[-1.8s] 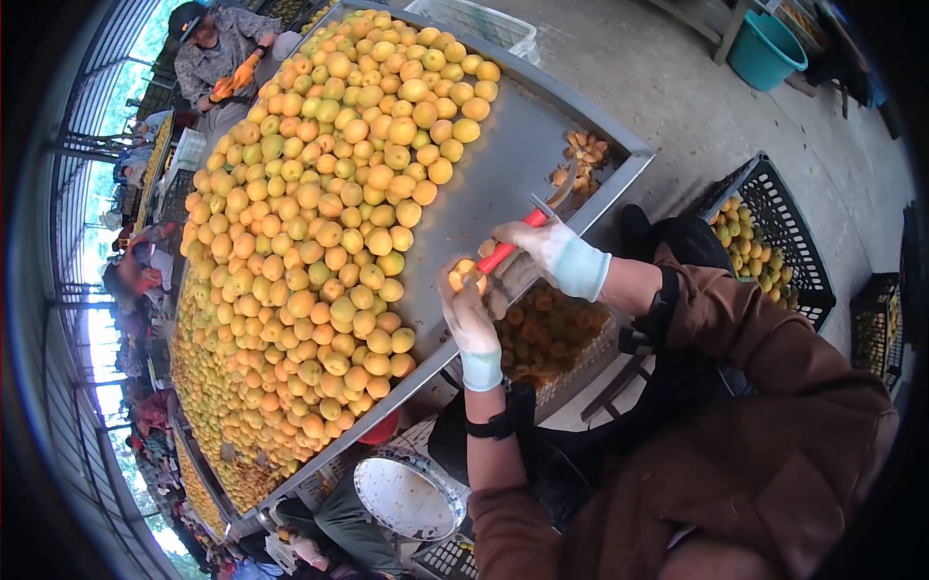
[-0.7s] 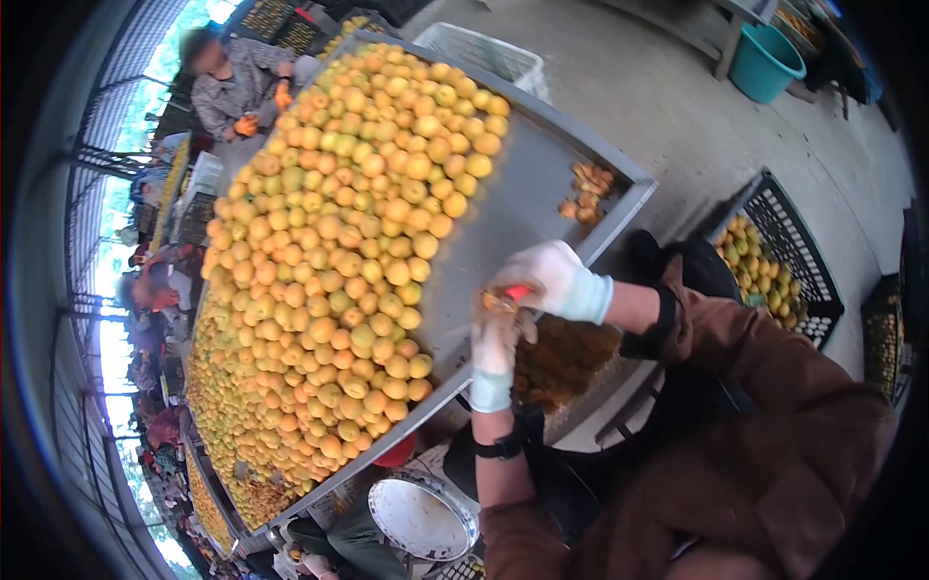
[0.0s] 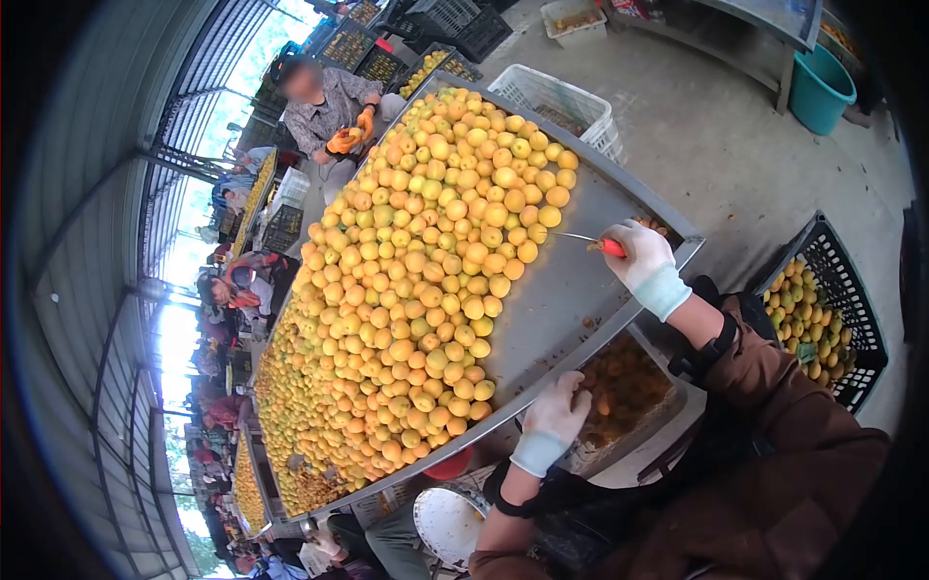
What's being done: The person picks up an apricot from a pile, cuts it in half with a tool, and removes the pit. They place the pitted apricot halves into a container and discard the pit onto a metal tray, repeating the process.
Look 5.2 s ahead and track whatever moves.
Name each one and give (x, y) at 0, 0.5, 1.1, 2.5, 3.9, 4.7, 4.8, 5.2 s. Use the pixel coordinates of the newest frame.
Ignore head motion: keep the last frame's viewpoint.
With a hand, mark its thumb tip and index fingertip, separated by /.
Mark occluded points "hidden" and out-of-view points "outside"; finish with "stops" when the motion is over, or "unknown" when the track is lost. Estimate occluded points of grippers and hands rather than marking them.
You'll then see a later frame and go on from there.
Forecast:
red-handled curved knife: (602, 245) (616, 217) (587, 241) (545, 314) (542, 318) (546, 335) (549, 335) (531, 353)
apricot: hidden hidden (401, 197) (487, 312) (514, 305) (482, 342) (492, 342) (501, 343)
left hand: (584, 393)/(578, 376) (613, 266)/(607, 256) (423, 209)/(408, 201) (487, 326)/(472, 308) (506, 334)/(482, 318) (480, 343)/(485, 342) (484, 342)/(494, 344) (489, 341)/(513, 340)
right hand: (609, 253)/(608, 244) (611, 228)/(621, 228) (586, 251)/(597, 242) (550, 327)/(556, 320) (542, 334)/(545, 329) (547, 347)/(546, 332) (549, 345)/(549, 329) (528, 361)/(535, 349)

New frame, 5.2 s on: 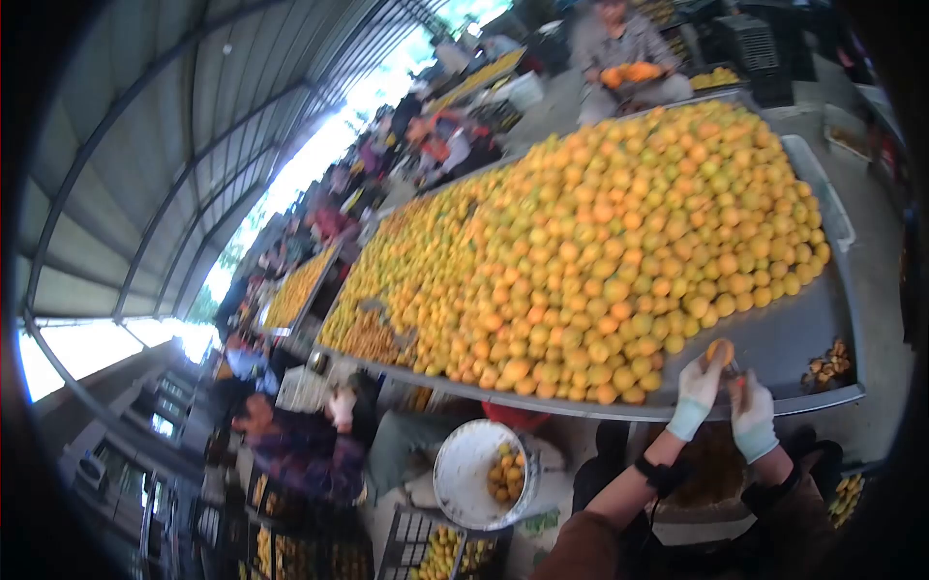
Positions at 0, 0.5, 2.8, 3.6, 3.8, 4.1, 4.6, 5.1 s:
red-handled curved knife: (739, 378) (741, 378) (789, 352) (819, 345) (826, 342) (814, 344) (788, 351) (784, 353)
apricot: (720, 352) (728, 356) (743, 365) (750, 367) (762, 365) (735, 345) (731, 347) (762, 360)
apricot half: hidden hidden (769, 372) (796, 357) (804, 350) (790, 349) hidden hidden
left hand: (719, 343)/(725, 357) (724, 349)/(731, 360) (732, 367)/(736, 353) (753, 374)/(745, 359) (761, 357)/(761, 353) (729, 343)/(734, 336) (726, 347)/(729, 335) (757, 376)/(756, 349)
right hand: (734, 383)/(742, 378) (739, 391)/(738, 388) (766, 372)/(763, 368) (804, 350)/(798, 363) (809, 347)/(803, 351) (798, 350)/(791, 351) (774, 364)/(775, 357) (767, 368)/(777, 357)

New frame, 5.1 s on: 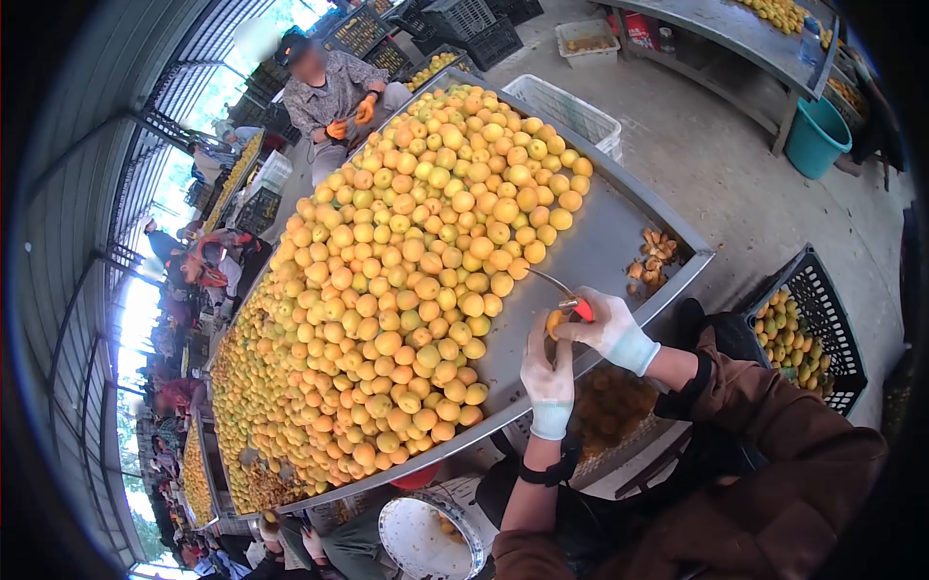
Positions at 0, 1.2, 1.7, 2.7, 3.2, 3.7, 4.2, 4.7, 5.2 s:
red-handled curved knife: (575, 303) (589, 304) (618, 288) (616, 312) (611, 318) (613, 302) (619, 292) (698, 224) (681, 228)
apricot: (556, 323) (571, 326) (528, 326) (534, 326) (539, 331) (542, 335) (560, 329) (623, 280) (644, 390)
left hand: (562, 339)/(544, 316) (572, 339)/(561, 317) (518, 335)/(521, 316) (524, 337)/(522, 312) (533, 337)/(531, 319) (528, 337)/(539, 322) (545, 327)/(551, 309) (636, 271)/(630, 273) (568, 354)/(561, 341)
right hand: (562, 332)/(571, 310) (583, 326)/(582, 311) (590, 293)/(585, 299) (589, 312)/(576, 312) (583, 329)/(572, 324) (589, 302)/(575, 312) (599, 288)/(588, 299) (674, 211)/(661, 218) (658, 228)/(653, 234)

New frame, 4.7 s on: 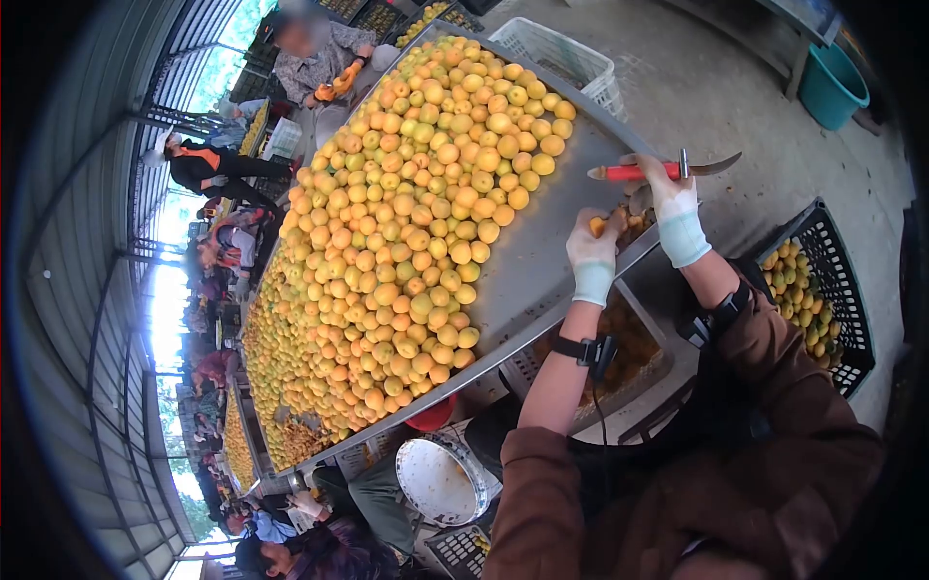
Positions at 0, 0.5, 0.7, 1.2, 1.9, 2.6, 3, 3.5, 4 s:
red-handled curved knife: (669, 170) (651, 173) (624, 185) (582, 194) (541, 253) (519, 302) (525, 298) stops
apricot: (598, 226) (615, 341) hidden hidden hidden hidden hidden hidden hidden
apricot: hidden hidden hidden (363, 258) (436, 285) (466, 296) (468, 294) (477, 294) (495, 294)
left hand: (612, 216)/(606, 219) (536, 301)/(529, 289) (391, 263)/(385, 265) (395, 246)/(377, 264) (420, 296)/(436, 271) (485, 300)/(453, 287) (484, 301)/(453, 287) (492, 302)/(464, 287) (483, 301)/(503, 291)
right hand: (641, 156)/(627, 163) (623, 174)/(622, 180) (602, 191)/(601, 199) (571, 209)/(577, 230) (538, 268)/(547, 263) (521, 317)/(530, 306) (525, 314)/(537, 301) stops

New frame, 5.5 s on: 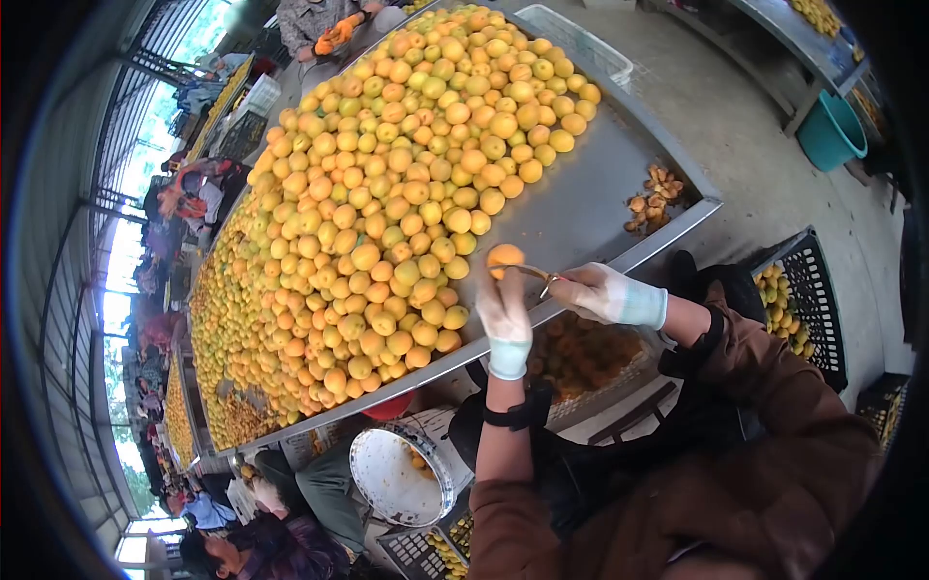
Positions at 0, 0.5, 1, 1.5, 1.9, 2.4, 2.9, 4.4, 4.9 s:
red-handled curved knife: (552, 281) (576, 239) (580, 242) (569, 280) (580, 242) (565, 263) (562, 268) (627, 170) (611, 182)
apricot: (505, 261) (553, 265) (528, 275) (494, 274) (544, 265) (553, 264) (552, 267) hidden hidden
apricot half: hidden hidden (564, 269) (557, 305) hidden hidden hidden hidden hidden
left hand: (506, 272)/(497, 247) (567, 278)/(535, 249) (510, 277)/(525, 254) (474, 281)/(486, 249) (534, 281)/(538, 243) (548, 280)/(545, 250) (544, 277)/(547, 257) (304, 358)/(304, 360) (309, 340)/(300, 357)
right hand: (554, 292)/(561, 309) (562, 274)/(556, 255) (570, 268)/(559, 270) (565, 305)/(565, 293) (560, 277)/(560, 255) (567, 283)/(565, 256) (570, 278)/(570, 259) (620, 180)/(624, 173) (604, 190)/(616, 191)

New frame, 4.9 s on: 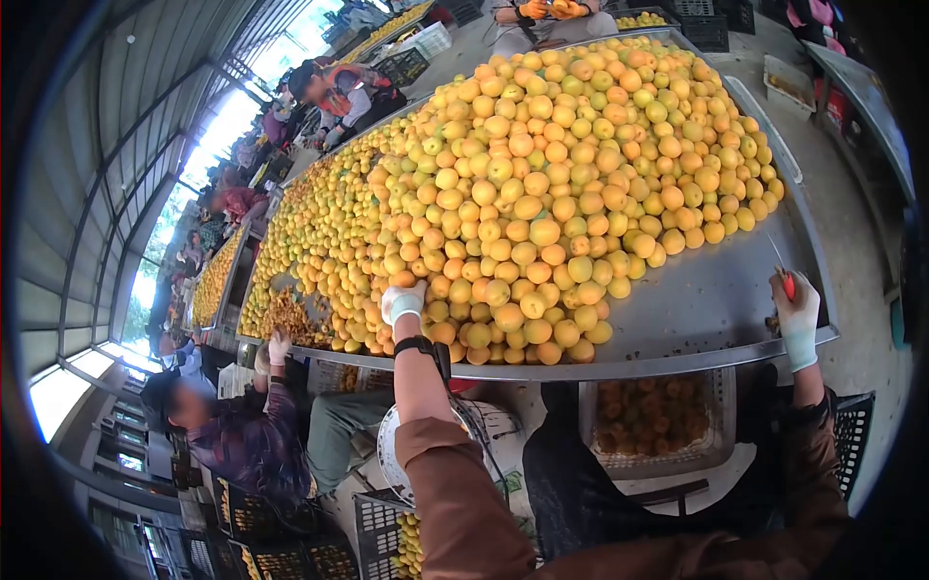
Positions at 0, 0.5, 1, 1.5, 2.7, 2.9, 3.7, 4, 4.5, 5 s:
red-handled curved knife: (784, 277) (781, 282) (783, 291) (746, 309) (754, 320) (749, 322) (734, 332) (730, 334) (715, 326) (723, 332)
apricot: (404, 280) (458, 267) (678, 307) (725, 323) (711, 288) (706, 290) (703, 298) (705, 304) (695, 296) (708, 306)
left hand: (426, 282)/(403, 295) (459, 283)/(450, 253) (684, 319)/(673, 286) (729, 343)/(718, 299) (725, 303)/(707, 274) (720, 309)/(700, 278) (715, 315)/(700, 291) (706, 307)/(706, 302) (702, 309)/(691, 289) (707, 315)/(698, 308)
right hand: (777, 281)/(783, 286) (769, 288)/(772, 280) (766, 302)/(759, 300) (735, 322)/(725, 326) (754, 335)/(753, 331) (750, 338)/(749, 334) (731, 348)/(729, 345) (725, 349)/(730, 343) (713, 343)/(710, 330) (717, 347)/(716, 337)

